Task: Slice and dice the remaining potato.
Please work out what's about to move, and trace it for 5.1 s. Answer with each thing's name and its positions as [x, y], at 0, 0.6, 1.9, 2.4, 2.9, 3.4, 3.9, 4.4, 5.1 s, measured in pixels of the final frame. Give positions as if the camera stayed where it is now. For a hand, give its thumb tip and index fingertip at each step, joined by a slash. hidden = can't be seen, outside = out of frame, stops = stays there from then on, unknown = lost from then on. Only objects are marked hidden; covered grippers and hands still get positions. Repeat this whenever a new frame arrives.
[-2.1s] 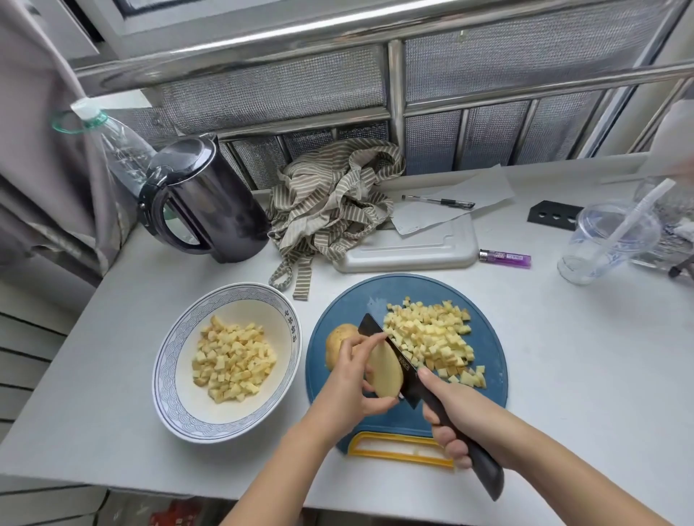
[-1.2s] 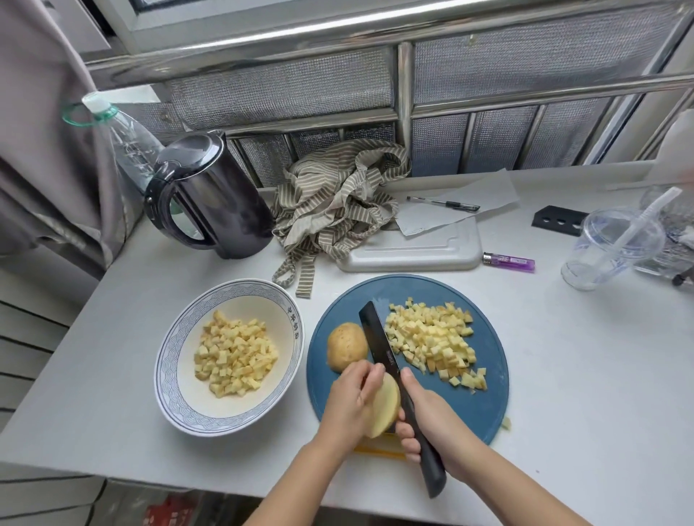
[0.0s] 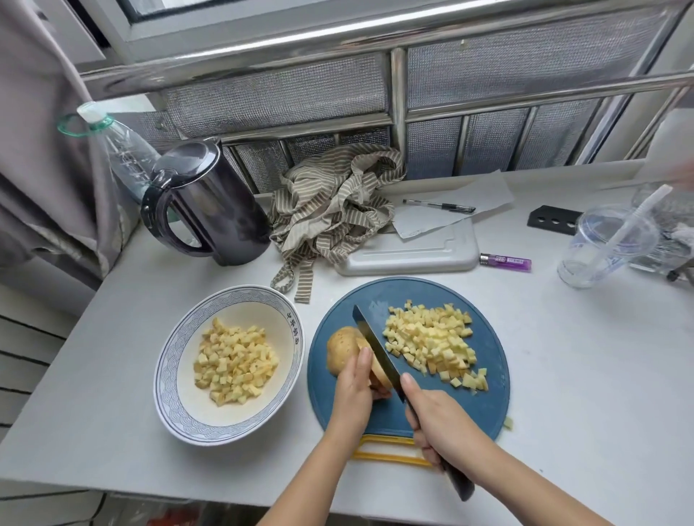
black kitchen knife: [399, 385] [403, 386] [395, 376] [385, 368] [381, 366] [389, 367] [389, 354] [419, 362] [392, 367]
thick yellow potato slab: [375, 367] [381, 367] [378, 354] [379, 353] [376, 353] [379, 354] [381, 346] [387, 343] [378, 354]
left hand: [373, 345]/[385, 356] [365, 340]/[381, 361] [361, 337]/[375, 357] [363, 337]/[370, 356] [361, 337]/[374, 355] [360, 336]/[369, 352] [363, 331]/[377, 351] [398, 339]/[379, 340] [376, 369]/[376, 373]
right hand: [403, 371]/[413, 422] [415, 391]/[430, 440] [410, 394]/[425, 439] [400, 386]/[417, 432] [390, 377]/[410, 426] [398, 377]/[421, 426] [400, 362]/[419, 416] [426, 354]/[433, 405] [413, 380]/[429, 422]

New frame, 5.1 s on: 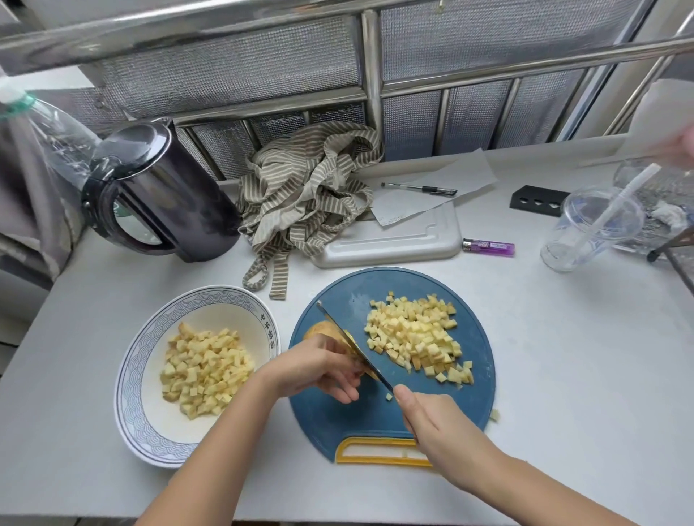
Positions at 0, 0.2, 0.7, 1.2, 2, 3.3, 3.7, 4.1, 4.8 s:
black kitchen knife: [375, 372] [374, 367] [385, 375] [392, 379] [413, 377] [416, 309] [410, 321] stops
thick yellow potato slab: [360, 357] [362, 353] [365, 356] [367, 361] [368, 355] [357, 345] [359, 336] stops
left hand: [359, 371]/[359, 376] [360, 371]/[358, 380] [344, 344]/[372, 387] [365, 347]/[357, 365] [392, 377]/[355, 327] [357, 356]/[358, 335] [357, 345]/[367, 322] [356, 352]/[367, 326] [356, 329]/[360, 317]
right hand: [398, 387]/[416, 427] [393, 388]/[413, 430] [410, 399]/[425, 440] [416, 396]/[434, 445] [422, 371]/[432, 429] [439, 309]/[448, 353] [435, 322]/[440, 373] [433, 320]/[442, 371] [426, 320]/[430, 370]

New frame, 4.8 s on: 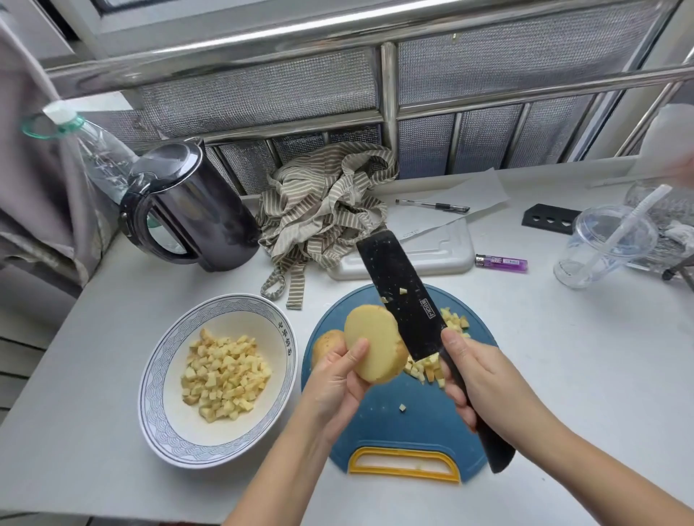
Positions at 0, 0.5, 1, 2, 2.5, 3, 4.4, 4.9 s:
black kitchen knife: [424, 331] [417, 398] [421, 403] [408, 408] [404, 392] [407, 380] [420, 363] [420, 354]
thick yellow potato slab: [375, 344] [373, 398] [375, 400] [366, 395] [363, 379] [363, 369] [376, 361] [372, 351]
left hand: [373, 337]/[375, 326] [368, 391]/[373, 384] [370, 392]/[375, 385] [361, 390]/[361, 384] [357, 372]/[357, 361] [355, 362]/[355, 349] [374, 346]/[380, 331] [369, 345]/[376, 328]
right hand: [441, 328]/[445, 378] [431, 394]/[434, 438] [434, 395]/[440, 440] [418, 407]/[414, 452] [413, 393]/[413, 436] [416, 378]/[419, 422] [427, 364]/[435, 413] [430, 356]/[444, 403]

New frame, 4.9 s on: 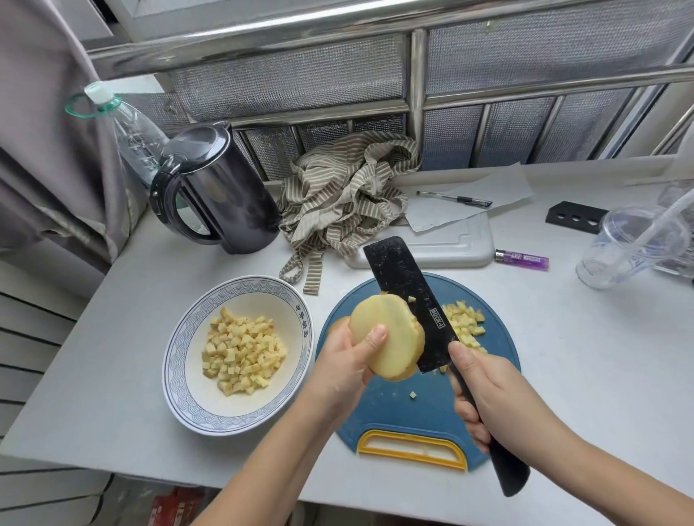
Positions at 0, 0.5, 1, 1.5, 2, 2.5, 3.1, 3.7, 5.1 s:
black kitchen knife: [436, 342] [438, 357] [433, 356] [433, 352] [403, 369] [403, 374] [402, 371] [400, 363] [391, 365]
thick yellow potato slab: [388, 336] [385, 349] [389, 346] [392, 347] [382, 359] [384, 365] [387, 365] [386, 362] [381, 364]
left hand: [386, 330]/[392, 314] [381, 337]/[383, 326] [387, 333]/[391, 319] [385, 339]/[388, 332] [394, 359]/[380, 373] [400, 383]/[372, 378] [396, 370]/[370, 370] [400, 371]/[371, 369] [393, 354]/[385, 365]
right hand: [446, 343]/[457, 390] [448, 354]/[467, 399] [439, 359]/[443, 407] [442, 357]/[458, 397] [404, 388]/[412, 399] [409, 400]/[415, 413] [405, 400]/[411, 410] [401, 390]/[409, 404] [391, 389]/[401, 403]

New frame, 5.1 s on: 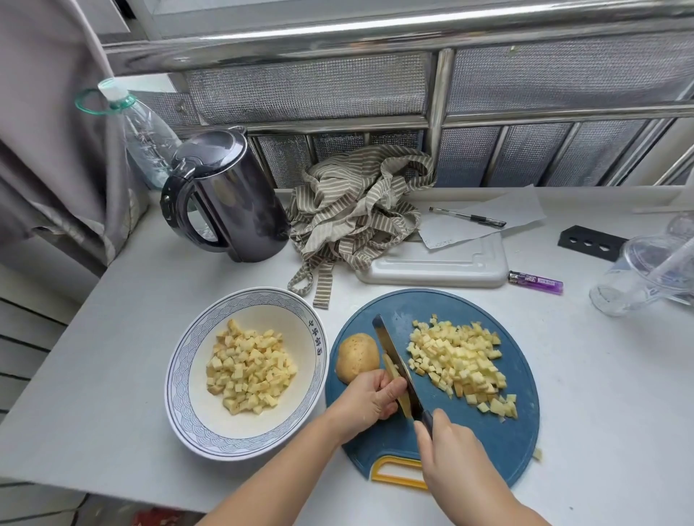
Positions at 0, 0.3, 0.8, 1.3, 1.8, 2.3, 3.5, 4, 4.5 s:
black kitchen knife: [410, 388] [406, 385] [422, 367] [421, 381] [407, 396] [406, 400] [457, 383] [494, 391] [512, 401]
thick yellow potato slab: [398, 386] [407, 391] [412, 380] [414, 388] [413, 402] [408, 405] [423, 392] [431, 392] [441, 395]
left hand: [413, 378]/[399, 387] [425, 400]/[400, 400] [407, 402]/[370, 422] [397, 391]/[392, 422] [424, 413]/[405, 438] [423, 417]/[404, 440] [437, 404]/[420, 411] [447, 402]/[405, 349] [454, 415]/[425, 347]
right hand: [411, 414]/[420, 429] [412, 416]/[422, 433] [429, 397]/[437, 424] [428, 409]/[434, 431] [415, 440]/[427, 454] [410, 442]/[421, 455] [460, 405]/[470, 439] [500, 413]/[505, 440] [521, 424]/[532, 458]

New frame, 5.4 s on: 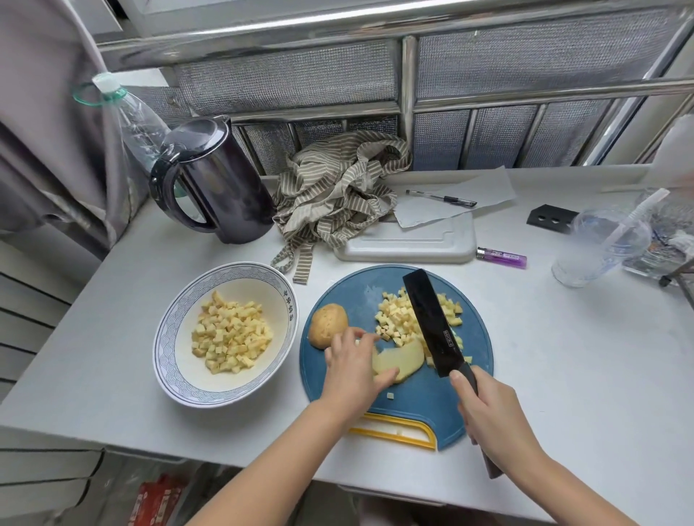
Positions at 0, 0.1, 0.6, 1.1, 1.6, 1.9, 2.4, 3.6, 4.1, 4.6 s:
black kitchen knife: [446, 352] [445, 350] [432, 351] [418, 389] [414, 370] [412, 379] [421, 362] [425, 338] [411, 356] [375, 403]
thick yellow potato slab: [393, 363] [392, 362] [358, 368] [359, 367] [357, 349] [351, 353] [361, 351] stops
potato piece with brown skin: [327, 325] [327, 325] [327, 325] [327, 325] [327, 325] [327, 325] [327, 325] [336, 294] [341, 347] [313, 383]
left hand: [398, 363]/[378, 327] [409, 365]/[392, 333] [356, 361]/[352, 367] [374, 398]/[337, 341] [367, 369]/[346, 331] [351, 377]/[343, 345] [366, 355]/[342, 323] [331, 335]/[348, 299] [344, 352]/[370, 342] [323, 381]/[342, 368]
right hand: [451, 372]/[452, 394] [450, 369]/[453, 393] [439, 371]/[441, 392] [426, 400]/[432, 425] [419, 378]/[429, 402] [418, 386]/[426, 413] [428, 376]/[429, 398] [429, 353]/[426, 372] [417, 374]/[424, 399] [387, 417]/[395, 440]

